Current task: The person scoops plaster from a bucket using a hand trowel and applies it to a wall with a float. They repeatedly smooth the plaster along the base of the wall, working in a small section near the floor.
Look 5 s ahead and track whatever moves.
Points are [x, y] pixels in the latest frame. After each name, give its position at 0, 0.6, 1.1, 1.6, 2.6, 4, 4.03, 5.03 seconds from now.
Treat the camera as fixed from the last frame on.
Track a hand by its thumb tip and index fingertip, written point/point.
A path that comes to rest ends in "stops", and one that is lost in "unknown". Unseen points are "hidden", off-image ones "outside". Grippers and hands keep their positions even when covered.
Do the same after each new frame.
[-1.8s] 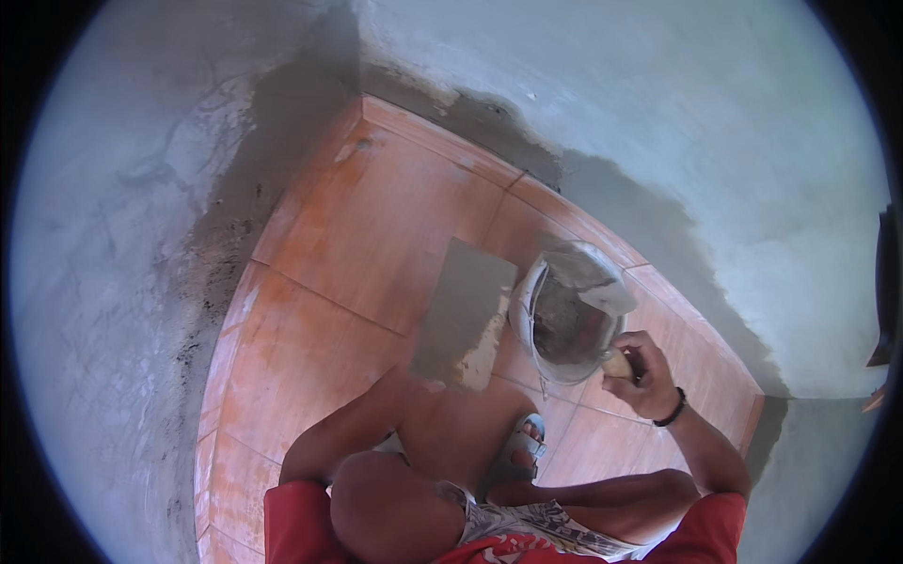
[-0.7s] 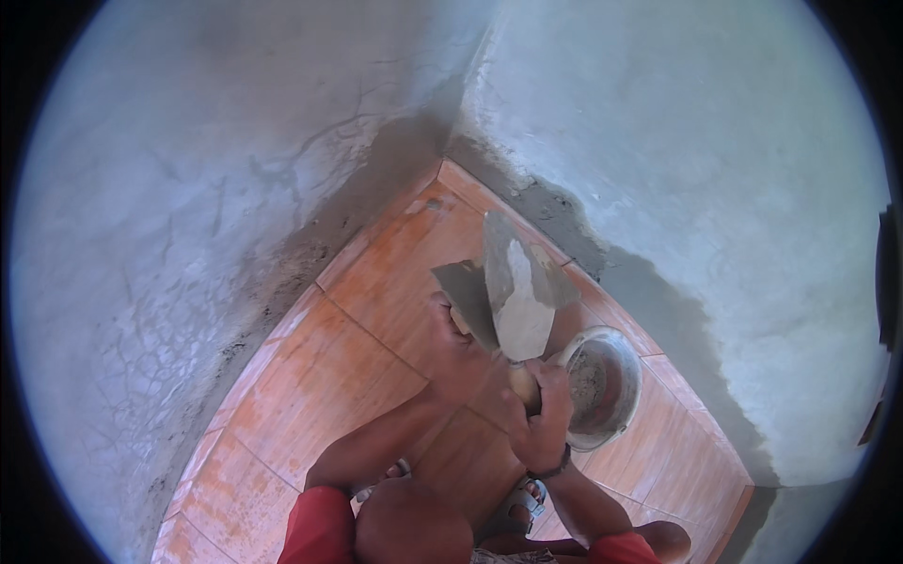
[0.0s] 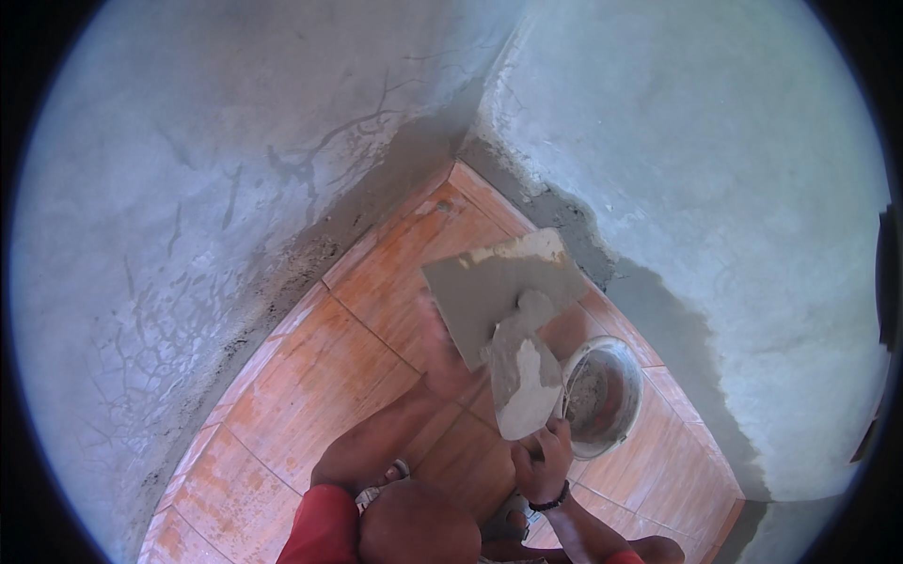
rectangular wooden plastering float: [499, 289] [481, 291] [418, 294] [422, 284] [421, 269] [433, 296] [435, 293] [500, 342]
metal hand trowel with wooden handle: [525, 384] [506, 334] [515, 331] [479, 231] [474, 219] [486, 326] [492, 326] [624, 421]
left hand: [497, 325]/[467, 288] [476, 324]/[461, 287] [394, 317]/[390, 290] [409, 286]/[420, 268] [405, 266]/[415, 255] [417, 325]/[412, 295] [420, 323]/[414, 294] [478, 364]/[474, 321]
right hand: [514, 443]/[532, 423] [553, 425]/[509, 409] [527, 378]/[519, 370] [496, 254]/[494, 256] [503, 236]/[498, 234] [562, 411]/[550, 371] [561, 414]/[551, 375] [645, 459]/[648, 447]

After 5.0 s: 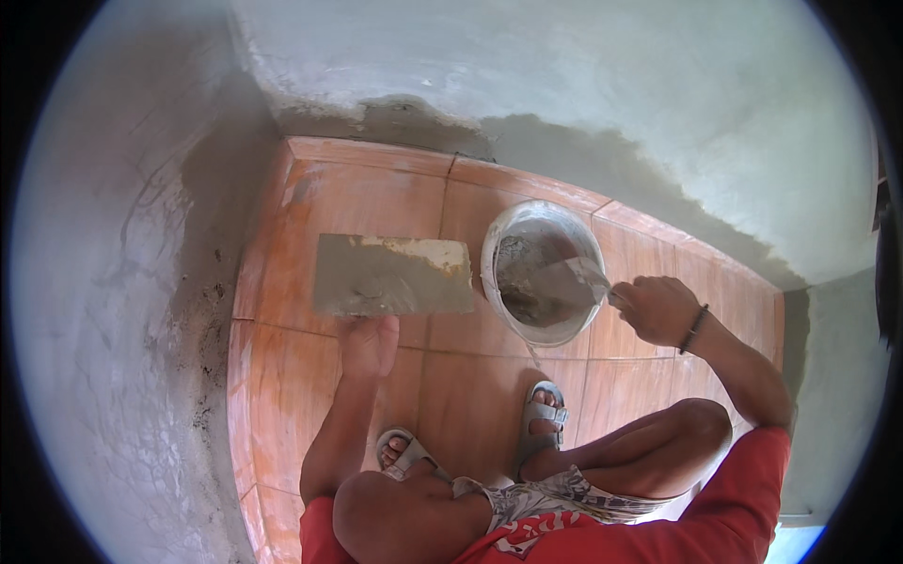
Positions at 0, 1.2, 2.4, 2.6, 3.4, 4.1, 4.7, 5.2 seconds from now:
rectangular wooden plastering float: [392, 275] [422, 285] [518, 212] [507, 204] [465, 282] [376, 375] [280, 294] [260, 279]
metal hand trowel with wooden handle: [578, 283] [538, 293] [541, 273] [533, 318] [590, 297] stops
left hand: [382, 309]/[357, 271] [416, 316]/[402, 282] [485, 244]/[498, 207] [467, 234]/[477, 201] [440, 318]/[425, 268] [336, 387]/[334, 344] unknown
right hand: [629, 313]/[626, 297] [580, 309]/[573, 308] [522, 328]/[544, 311] [528, 354]/[546, 338] [537, 275]/[513, 273] [395, 360]/[374, 364] [291, 293]/[278, 280] [269, 275]/[268, 254]

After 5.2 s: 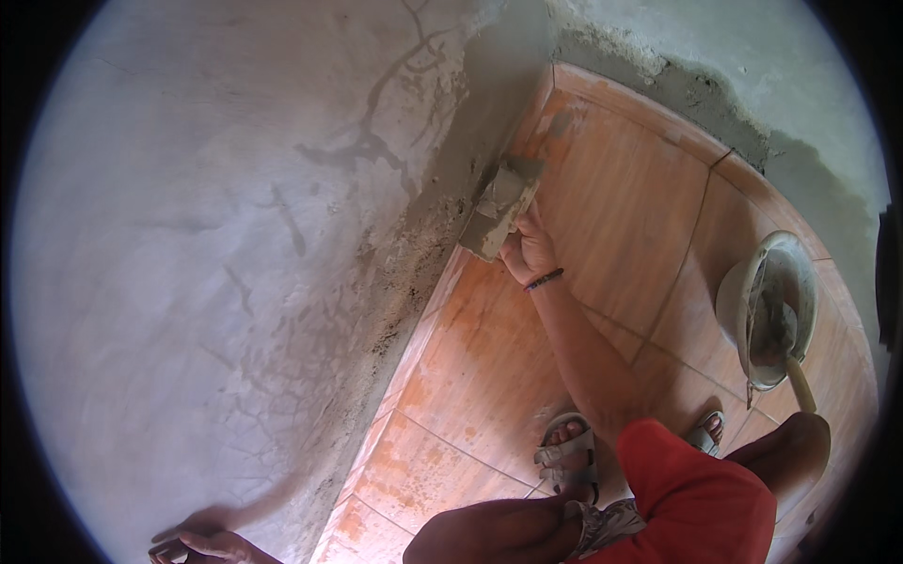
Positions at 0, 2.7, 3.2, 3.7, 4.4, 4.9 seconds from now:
rectangular wooden plastering float: [501, 207] [474, 153] [533, 129] [403, 231] [493, 227] [444, 251]
right hand: [517, 207]/[515, 182] [493, 151]/[517, 118] [540, 127]/[542, 115] [435, 271]/[451, 202] [511, 229]/[508, 206] [448, 270]/[474, 225]

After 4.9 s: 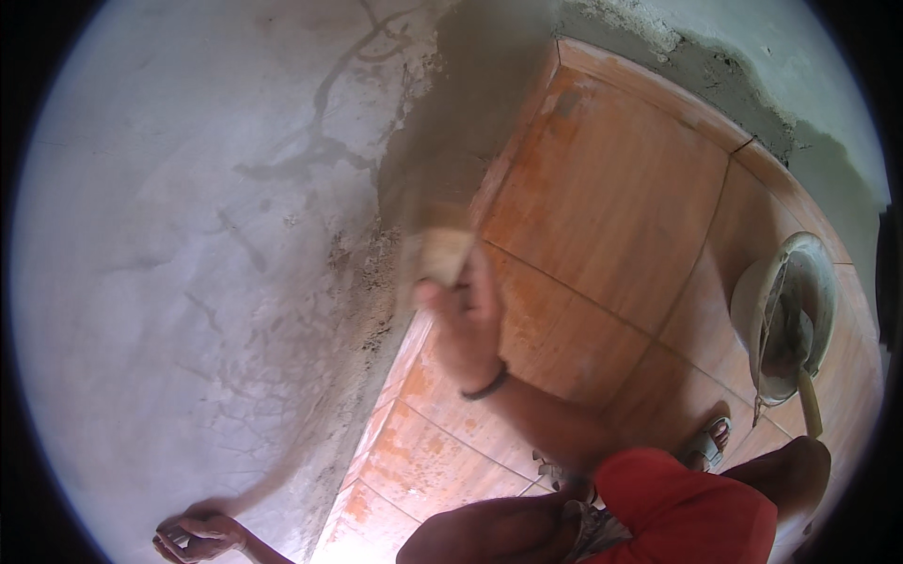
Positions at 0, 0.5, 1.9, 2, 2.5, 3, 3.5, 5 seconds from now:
rectangular wooden plastering float: [430, 247] [489, 181] [441, 296] [488, 249] [385, 274] [530, 180] [447, 189] [449, 297]
right hand: [432, 269]/[465, 217] [489, 193]/[506, 162] [443, 312]/[457, 268] [492, 263]/[501, 235] [393, 310]/[418, 250] [543, 182]/[542, 162] [449, 216]/[471, 165] [451, 318]/[464, 280]

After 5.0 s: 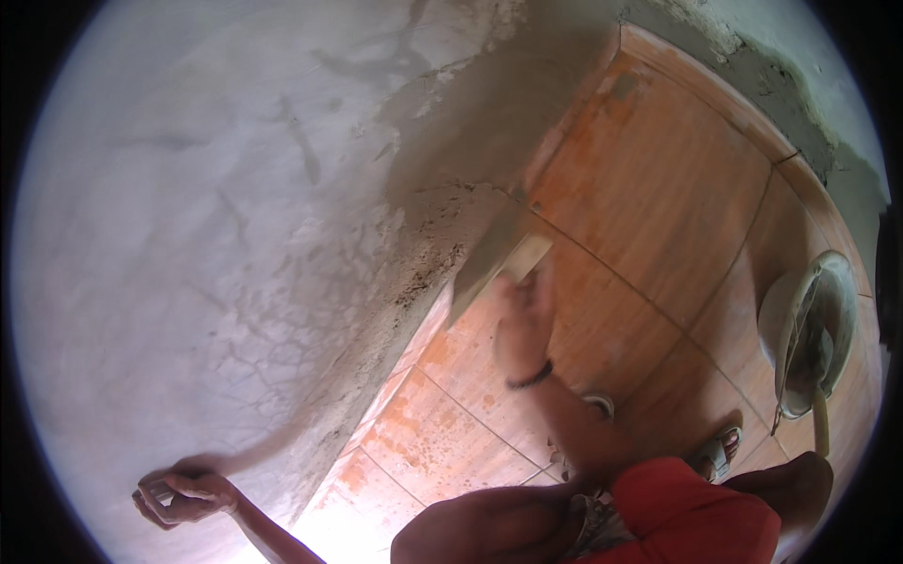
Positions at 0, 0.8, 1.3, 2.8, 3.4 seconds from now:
rectangular wooden plastering float: [497, 258] [447, 313] [540, 176] [372, 192] [612, 122]
right hand: [497, 280]/[513, 243] [453, 332]/[458, 282] [547, 181]/[552, 158] [439, 249]/[442, 160] [637, 130]/[624, 109]

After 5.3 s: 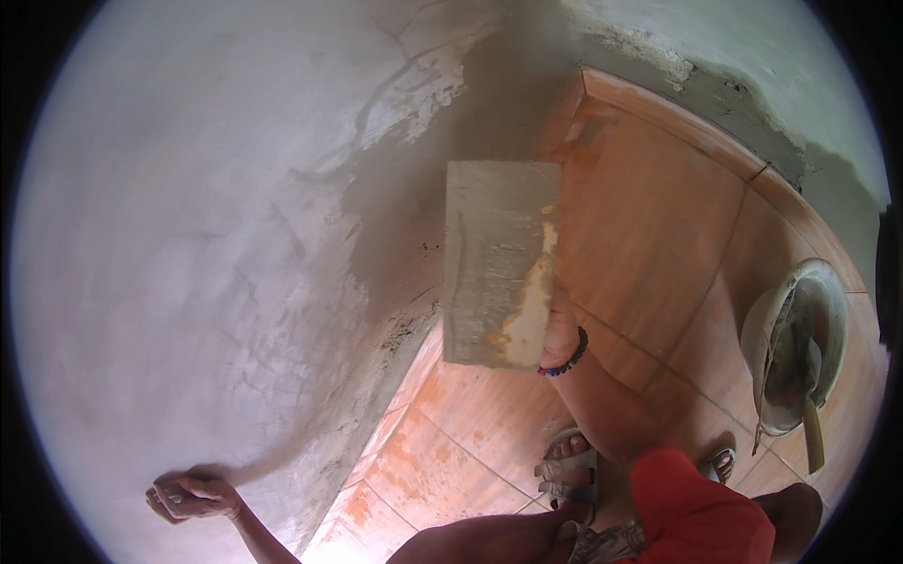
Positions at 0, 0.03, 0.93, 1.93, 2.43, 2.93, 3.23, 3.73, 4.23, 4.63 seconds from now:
rectangular wooden plastering float: [501, 264] [501, 266] [411, 306] [399, 375] [526, 197] [376, 340] [575, 161] [514, 173] [428, 344] [459, 363]
right hand: [526, 283]/[492, 250] [525, 286]/[492, 256] [408, 330]/[429, 306] [407, 395]/[401, 358] [527, 201]/[528, 183] [408, 355]/[401, 316] [577, 171]/[584, 143] [532, 191]/[530, 159] [447, 356]/[439, 330] [476, 374]/[459, 347]

